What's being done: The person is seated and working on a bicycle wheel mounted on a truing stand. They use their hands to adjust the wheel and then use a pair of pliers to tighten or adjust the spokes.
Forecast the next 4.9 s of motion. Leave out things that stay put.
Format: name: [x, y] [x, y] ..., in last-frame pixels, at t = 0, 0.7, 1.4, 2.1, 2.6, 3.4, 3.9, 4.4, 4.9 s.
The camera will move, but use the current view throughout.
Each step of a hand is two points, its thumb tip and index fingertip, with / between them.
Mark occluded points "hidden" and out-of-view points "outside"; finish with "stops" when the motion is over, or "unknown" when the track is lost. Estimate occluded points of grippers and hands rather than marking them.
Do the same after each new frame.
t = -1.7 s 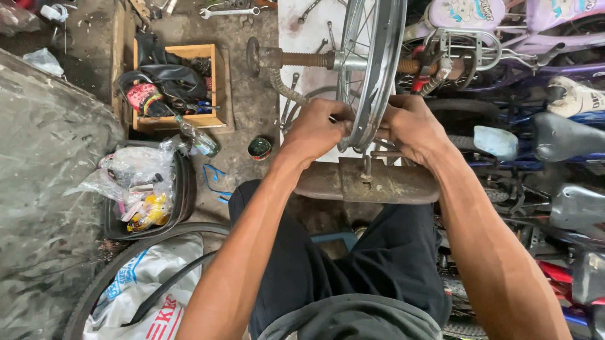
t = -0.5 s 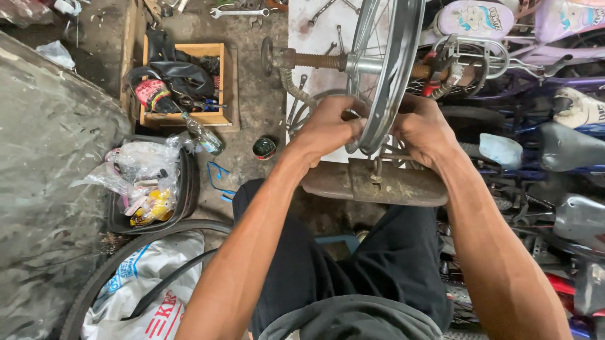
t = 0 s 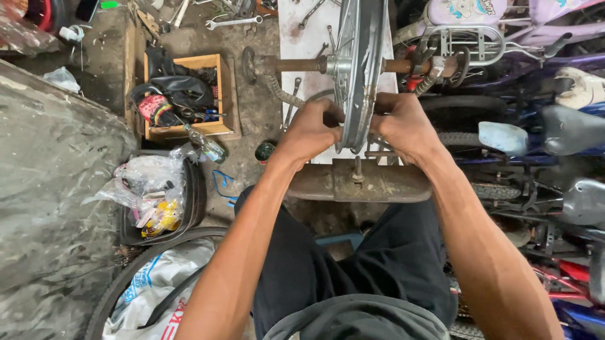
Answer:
round metal spoke wrench: hidden [369, 121] [366, 118] hidden hidden [346, 115] [349, 116] [350, 120] [354, 121]
left hand: [348, 133]/[343, 121] [346, 136]/[343, 124] [350, 137]/[352, 121] [342, 110]/[343, 108] [342, 118]/[342, 108] [340, 118]/[338, 107] [342, 121]/[341, 108] [349, 116]/[346, 119] [351, 117]/[344, 126]
right hand: [357, 119]/[356, 110] [372, 97]/[362, 107] [369, 104]/[358, 99] [365, 112]/[357, 100] [360, 127]/[358, 106] [367, 116]/[368, 112] [369, 116]/[372, 115] [357, 126]/[359, 119] [377, 125]/[371, 128]

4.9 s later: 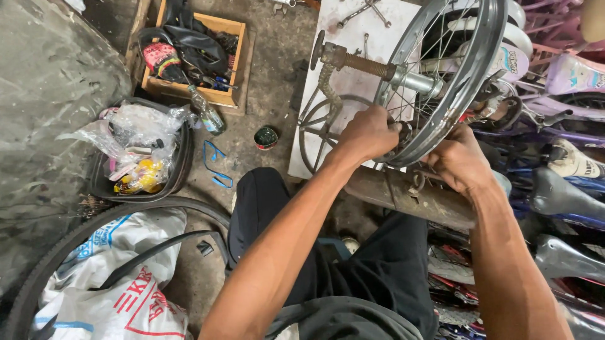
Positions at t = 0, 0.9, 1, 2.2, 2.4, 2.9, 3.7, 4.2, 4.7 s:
left hand: [400, 129]/[386, 135] [392, 131]/[383, 120] [395, 131]/[384, 132] [393, 120]/[391, 126] [396, 122]/[394, 121] [403, 130]/[389, 128] [394, 123]/[395, 124] [396, 131]/[390, 120] [381, 139]/[385, 136]
right hand: [427, 143]/[419, 145] [425, 135]/[421, 139] [430, 142]/[423, 141] [423, 133]/[416, 137] [416, 131]/[413, 134] [416, 133]/[414, 139] [417, 129]/[413, 132] [416, 141]/[411, 138] [431, 124]/[424, 124]

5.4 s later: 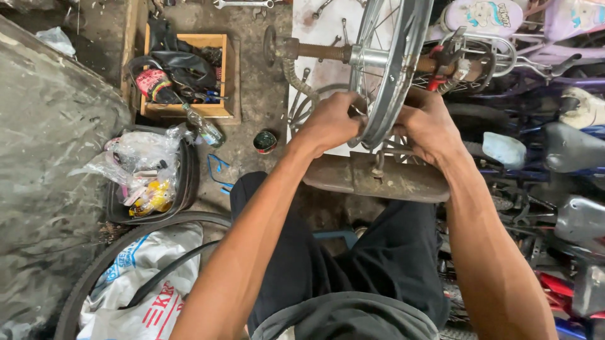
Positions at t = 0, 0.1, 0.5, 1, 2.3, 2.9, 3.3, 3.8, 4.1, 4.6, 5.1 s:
right hand: [383, 109]/[384, 105] [384, 103]/[382, 100] [380, 110]/[378, 112] [393, 109]/[392, 101] [389, 107]/[380, 106] [386, 101]/[375, 107] [380, 112]/[372, 106] [388, 111]/[379, 106] [385, 123]/[376, 109] [383, 118]/[377, 106] [384, 113]/[379, 99]

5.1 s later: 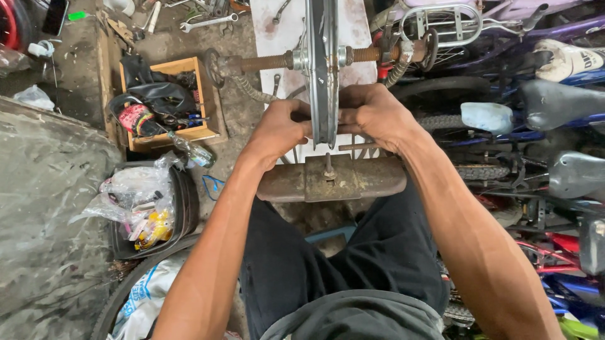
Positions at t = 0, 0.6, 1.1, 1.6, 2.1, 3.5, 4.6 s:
round metal spoke wrench: hidden hidden hidden hidden hidden [357, 95] [382, 161]
left hand: [318, 125]/[319, 119] [318, 127]/[323, 120] [320, 130]/[323, 124] [318, 119]/[319, 111] [321, 130]/[321, 126] [315, 116]/[319, 115] [304, 156]/[309, 149]
right hand: [334, 114]/[329, 100] [330, 112]/[327, 103] [334, 122]/[327, 104] [334, 112]/[332, 97] [334, 112]/[329, 97] [369, 89]/[357, 79] [393, 150]/[369, 142]

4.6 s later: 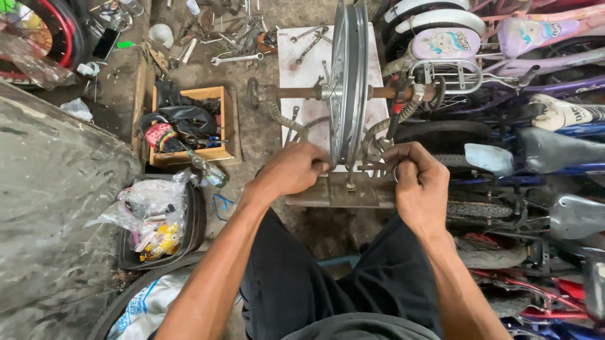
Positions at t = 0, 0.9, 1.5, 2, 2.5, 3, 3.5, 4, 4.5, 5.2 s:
left hand: [324, 168]/[329, 163] [343, 117]/[340, 114] [344, 125]/[341, 125] [349, 124]/[343, 116] [346, 118]/[338, 102] [334, 146]/[340, 133] [332, 160]/[341, 144] [346, 122]/[340, 116] [351, 114]/[345, 94] [352, 112]/[345, 111]

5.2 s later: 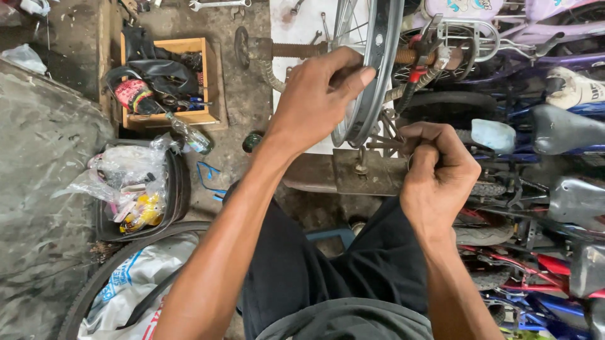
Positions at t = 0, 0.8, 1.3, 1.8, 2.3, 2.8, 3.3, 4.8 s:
left hand: [371, 76]/[360, 74] [359, 119]/[351, 114] [365, 89]/[360, 88] [368, 84]/[354, 66] [361, 120]/[346, 103] [353, 144]/[343, 126] [351, 124]/[345, 122] [330, 129]/[328, 124]
right hand: [427, 143]/[405, 134] [428, 146]/[404, 135] [426, 144]/[404, 133] [425, 146]/[403, 135] [424, 145]/[401, 134] [426, 145]/[404, 136] [425, 144]/[403, 135] [414, 82]/[395, 81]

